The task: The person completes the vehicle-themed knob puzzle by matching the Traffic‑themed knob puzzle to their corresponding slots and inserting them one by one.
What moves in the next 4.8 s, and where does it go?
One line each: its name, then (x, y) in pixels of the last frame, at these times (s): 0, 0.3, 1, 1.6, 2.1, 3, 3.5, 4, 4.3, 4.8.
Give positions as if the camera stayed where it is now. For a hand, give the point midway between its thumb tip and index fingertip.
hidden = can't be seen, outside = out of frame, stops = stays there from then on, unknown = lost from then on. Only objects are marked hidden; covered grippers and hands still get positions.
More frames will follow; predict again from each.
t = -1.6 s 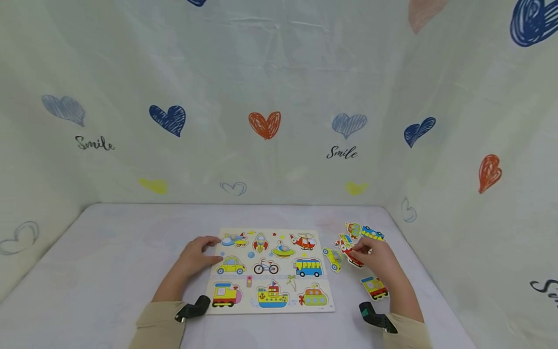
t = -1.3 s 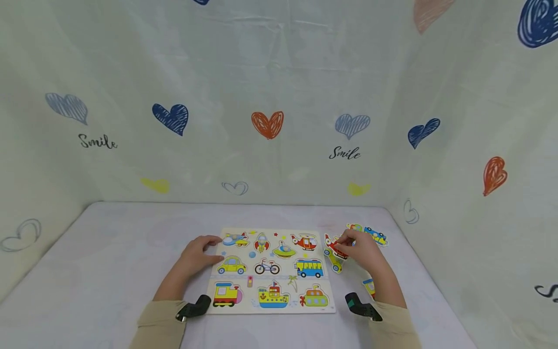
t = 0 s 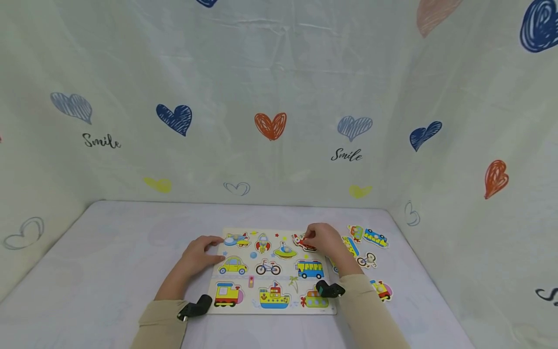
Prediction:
yellow car puzzle piece: (334, 266) (334, 266) (334, 266) (334, 266) (334, 266) (336, 260) (338, 255) (324, 252) (313, 250) (293, 256)
right hand: (302, 244) (301, 244) (309, 237) (326, 248) (332, 256) (335, 262) (338, 255) (323, 251) (313, 251) (292, 256)

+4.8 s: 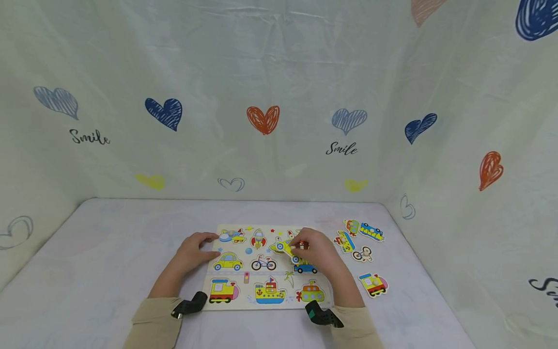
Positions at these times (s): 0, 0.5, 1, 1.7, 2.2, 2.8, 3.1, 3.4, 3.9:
yellow car puzzle piece: (288, 252) (270, 261) (253, 277) (234, 278) (224, 262) stops
right hand: (288, 252) (268, 263) (250, 277) (230, 279) (221, 263) stops

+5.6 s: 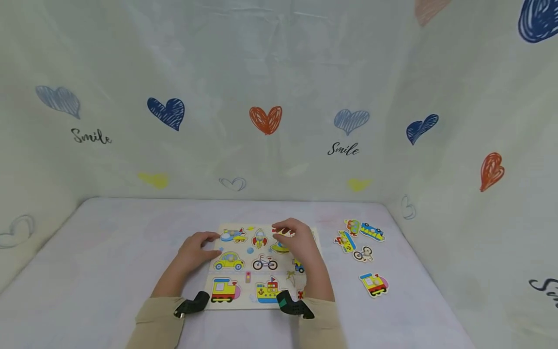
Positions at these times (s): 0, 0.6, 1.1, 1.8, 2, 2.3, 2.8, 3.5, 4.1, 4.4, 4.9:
bicycle puzzle piece: (363, 254) (363, 254) (363, 254) (363, 254) (363, 254) (363, 254) (363, 254) (350, 236) (325, 231) (309, 233) (288, 241)
right hand: (271, 232) (310, 240) (335, 240) (355, 246) (356, 250) (358, 253) (362, 255) (351, 236) (324, 230) (307, 231) (283, 239)

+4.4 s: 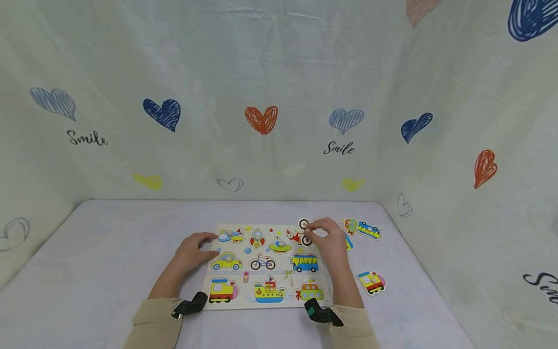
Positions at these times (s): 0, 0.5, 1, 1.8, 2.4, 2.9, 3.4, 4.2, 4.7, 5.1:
bicycle puzzle piece: (306, 232) (286, 240) (275, 247) (261, 259) stops
right hand: (304, 230) (280, 239) (268, 244) (252, 256) (251, 260) (250, 260) (261, 252) (302, 232) (337, 227) (362, 229)

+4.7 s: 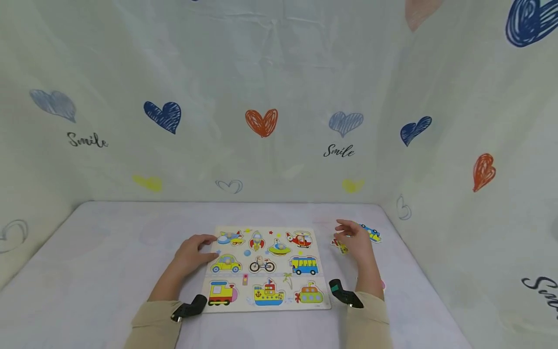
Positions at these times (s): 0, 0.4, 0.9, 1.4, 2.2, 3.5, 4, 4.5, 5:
blue bus puzzle piece: (371, 233) (371, 233) (371, 233) (369, 232) (368, 233) (382, 235) (380, 239) (358, 234) (341, 240)
right hand: (336, 229) (361, 231) (368, 232) (369, 235) (368, 235) (381, 232) (377, 234) (358, 235) (339, 236)

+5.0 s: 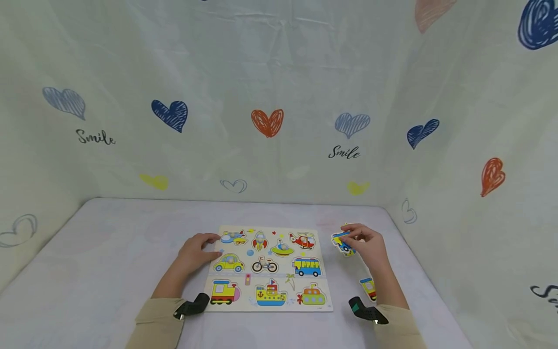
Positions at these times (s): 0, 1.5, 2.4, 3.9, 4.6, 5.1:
blue bus puzzle piece: (344, 242) (307, 266) stops
right hand: (342, 238) (305, 264) (308, 270) (305, 269) stops

